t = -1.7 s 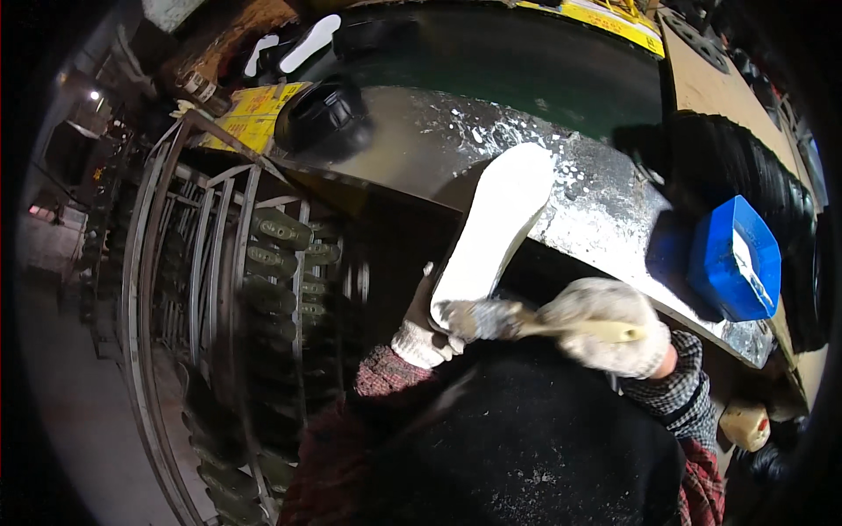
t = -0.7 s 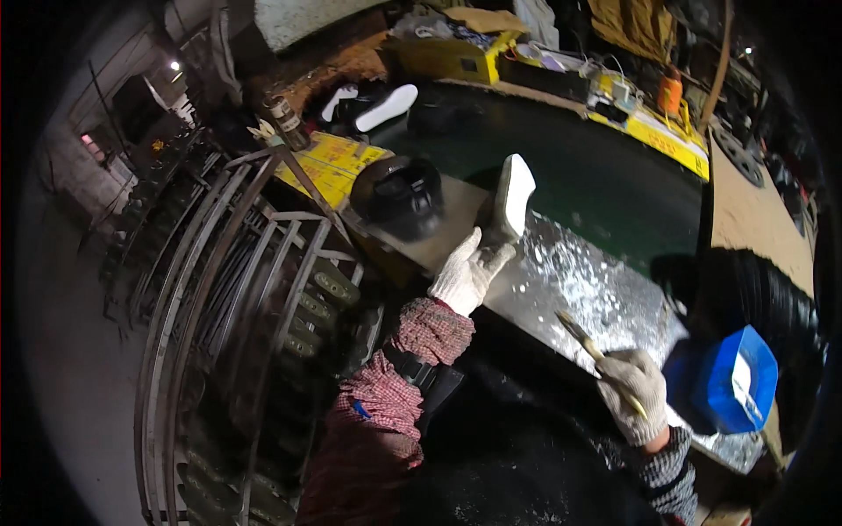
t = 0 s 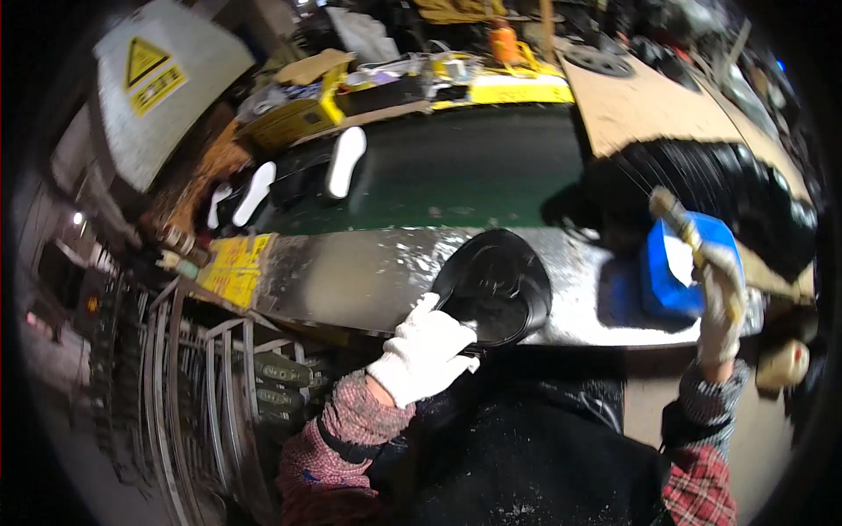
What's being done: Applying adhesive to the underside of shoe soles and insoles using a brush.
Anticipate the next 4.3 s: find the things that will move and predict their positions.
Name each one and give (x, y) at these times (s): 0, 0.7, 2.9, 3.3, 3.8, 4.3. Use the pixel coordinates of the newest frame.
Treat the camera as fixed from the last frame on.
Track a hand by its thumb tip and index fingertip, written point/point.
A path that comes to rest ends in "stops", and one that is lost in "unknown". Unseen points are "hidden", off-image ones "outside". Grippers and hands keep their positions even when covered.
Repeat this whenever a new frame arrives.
wooden-handled glue brush: (687, 234) (736, 311) (557, 361) (492, 397) (673, 256) (731, 268)
black shoe upper: (493, 289) (460, 298) (361, 188) stops
green shoe last with white insole: hidden hidden hidden (233, 522) (282, 394) (469, 337)
left hand: (469, 363)/(466, 339) (459, 335)/(458, 328) (340, 319)/(333, 311) (246, 523)/outside (269, 448)/(288, 408) (421, 385)/(465, 371)
right hand: (705, 276)/(706, 257) (743, 306)/(741, 304) (573, 371)/(571, 359) (515, 399)/(513, 386) (687, 275)/(685, 257) (743, 265)/(739, 262)

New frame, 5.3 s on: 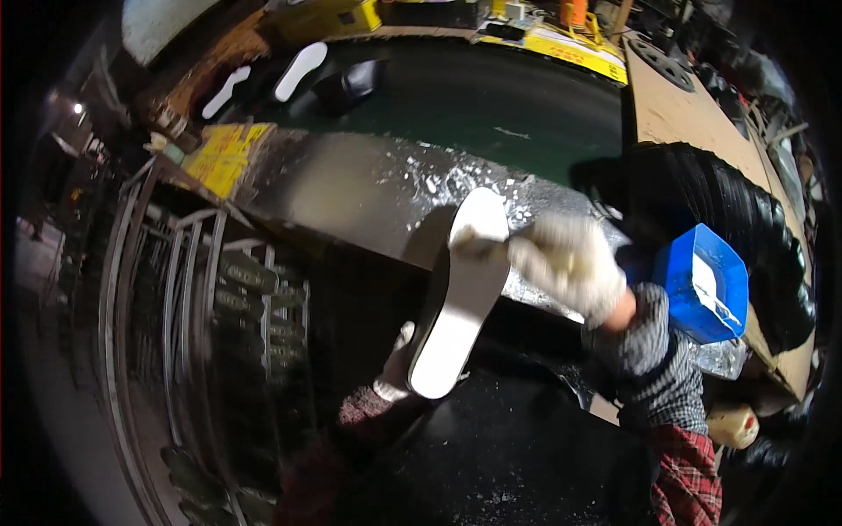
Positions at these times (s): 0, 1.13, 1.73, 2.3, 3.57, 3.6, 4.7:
wooden-handled glue brush: (516, 250) (510, 298) (815, 327) (788, 225) (744, 317) (744, 316) (736, 361)
green shoe last with white insole: (460, 292) (436, 302) (379, 72) stops
nested stack of black shoe uppers: (710, 204) (710, 204) (710, 204) (706, 214) (784, 241) stops
black shoe upper: hidden hidden hidden hidden (299, 161) (298, 160) (423, 181)
left hand: (395, 322)/(448, 317) (377, 322)/(434, 330) (392, 137)/(412, 152) (607, 131)/(614, 145) (300, 179)/(287, 161) (291, 181)/(280, 163) (430, 222)/(418, 241)
right hand: (511, 259)/(512, 249) (521, 322)/(516, 313) (792, 318)/(800, 310) (779, 225)/(780, 219) (741, 332)/(747, 319) (740, 327)/(747, 315) (747, 366)/(745, 363)

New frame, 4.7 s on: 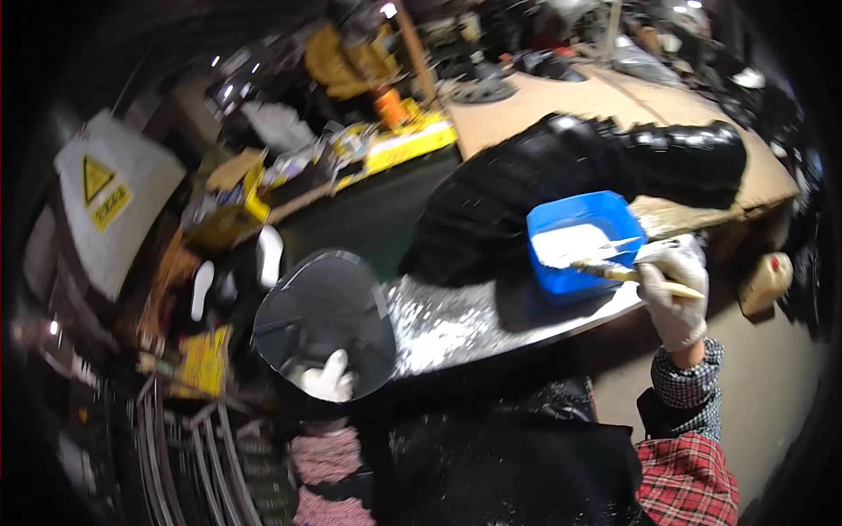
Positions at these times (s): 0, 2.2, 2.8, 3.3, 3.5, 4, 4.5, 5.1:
wooden-handled glue brush: (629, 275) (478, 354) (426, 404) (549, 234) (611, 209) (503, 308) (399, 340) (426, 420)
black shoe upper: (325, 329) (270, 274) stops
green shoe last with white insole: hidden hidden outside (242, 468) (346, 391) (375, 394) (378, 388) (376, 395)
left hand: (339, 353)/(341, 368) (316, 317)/(312, 305) outside (261, 508)/(282, 463) (306, 428)/(361, 388) (357, 427)/(406, 428) (380, 424)/(416, 417) (366, 415)/(400, 397)
right hand: (644, 267)/(642, 267) (497, 361)/(491, 348) (444, 398)/(438, 391) (571, 246)/(566, 234) (608, 194)/(611, 202) (529, 300)/(518, 296) (413, 333)/(413, 331) (447, 423)/(435, 414)

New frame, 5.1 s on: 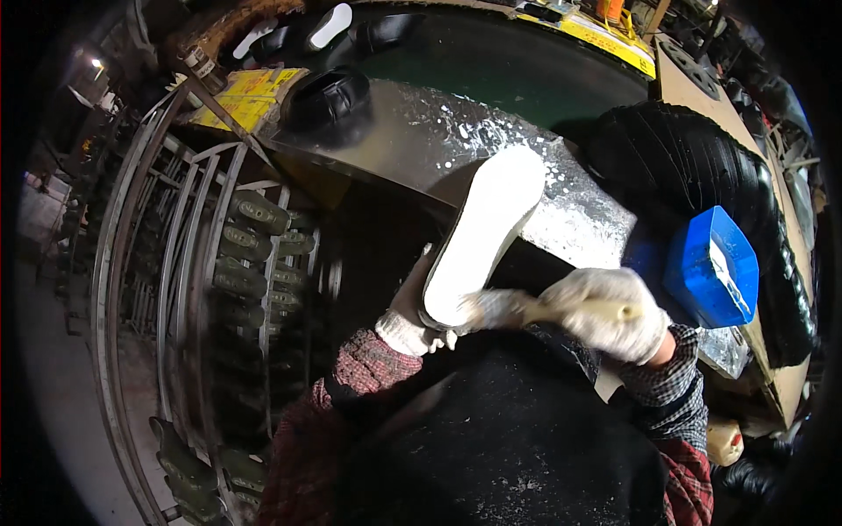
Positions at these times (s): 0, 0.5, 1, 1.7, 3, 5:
wooden-handled glue brush: (537, 310) (599, 178) (511, 265) (600, 252) (576, 173) (575, 272)
black shoe upper: (326, 108) (326, 108) (326, 108) (359, 96) (469, 209) (449, 32)
green shoe last with white insole: (483, 237) (473, 249) (458, 204) (358, 17) stops
left hand: (428, 246)/(474, 251) (419, 270)/(458, 278) (401, 215)/(449, 215) (351, 127)/(341, 112) (465, 248)/(479, 224) (435, 83)/(427, 77)
right hand: (563, 332)/(550, 310) (613, 202)/(606, 187) (523, 300)/(516, 273) (601, 274)/(608, 249) (588, 199)/(588, 173) (593, 281)/(588, 279)

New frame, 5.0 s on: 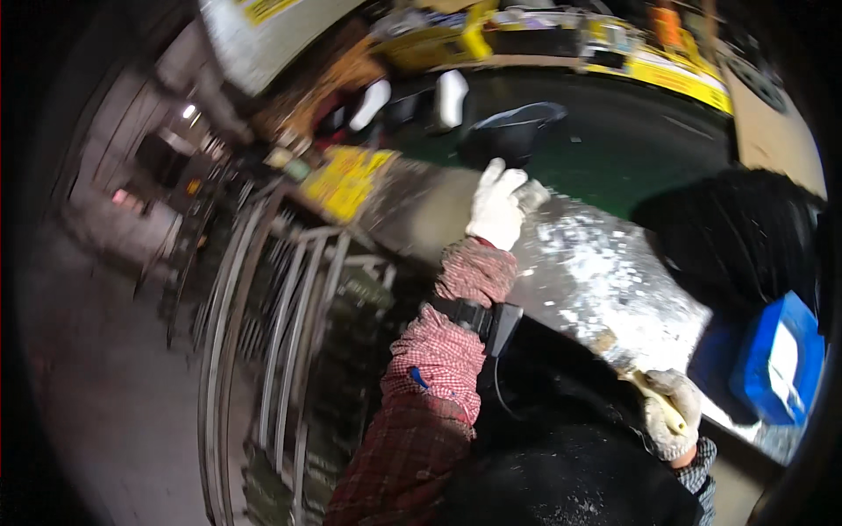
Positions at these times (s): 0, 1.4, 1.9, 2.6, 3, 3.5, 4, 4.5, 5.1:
wooden-handled glue brush: (637, 379) hidden (753, 406) (625, 258) (549, 419) (650, 325) (581, 352) (723, 414) hidden
green shoe last with white insole: hidden (497, 282) (523, 325) (562, 337) (566, 321) (551, 341) (530, 315) (506, 115) (506, 115)
left hand: (515, 179)/(508, 168) (425, 365)/(513, 325) (475, 353)/(520, 387) (498, 347)/(545, 360) (506, 339)/(548, 348) (490, 351)/(533, 370) (468, 328)/(520, 332) (571, 190)/(581, 199) (590, 160)/(596, 191)

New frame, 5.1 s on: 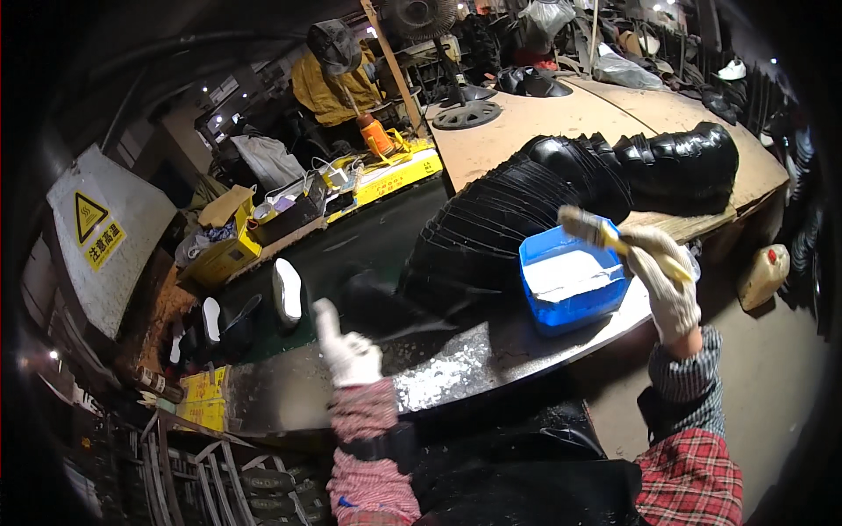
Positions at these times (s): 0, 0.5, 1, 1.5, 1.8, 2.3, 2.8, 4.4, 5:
wooden-handled glue brush: (621, 246) (633, 270) (370, 342) (332, 485) (447, 384) (444, 354) (459, 406) (595, 254) (370, 375)
black shoe upper: (382, 313) (321, 439) (291, 426) (322, 398) (336, 400) (334, 400) (285, 317) stops
green shoe last with white insole: hidden hidden hidden hidden hidden hidden hidden (364, 424) (386, 432)
left hand: (319, 304)/(338, 319) (352, 482)/(350, 472) (348, 430)/(334, 414) (377, 416)/(383, 418) (348, 401)/(359, 419) (353, 422)/(357, 410) (305, 344)/(308, 335) (322, 451)/(365, 422) (367, 461)/(405, 448)
right hand: (632, 256)/(626, 234) (633, 263)/(635, 268) (381, 344)/(380, 329) (341, 496)/(323, 466) (451, 396)/(445, 386) (467, 366)/(452, 344) (475, 416)/(464, 402) (591, 243)/(600, 242) (381, 377)/(377, 366)

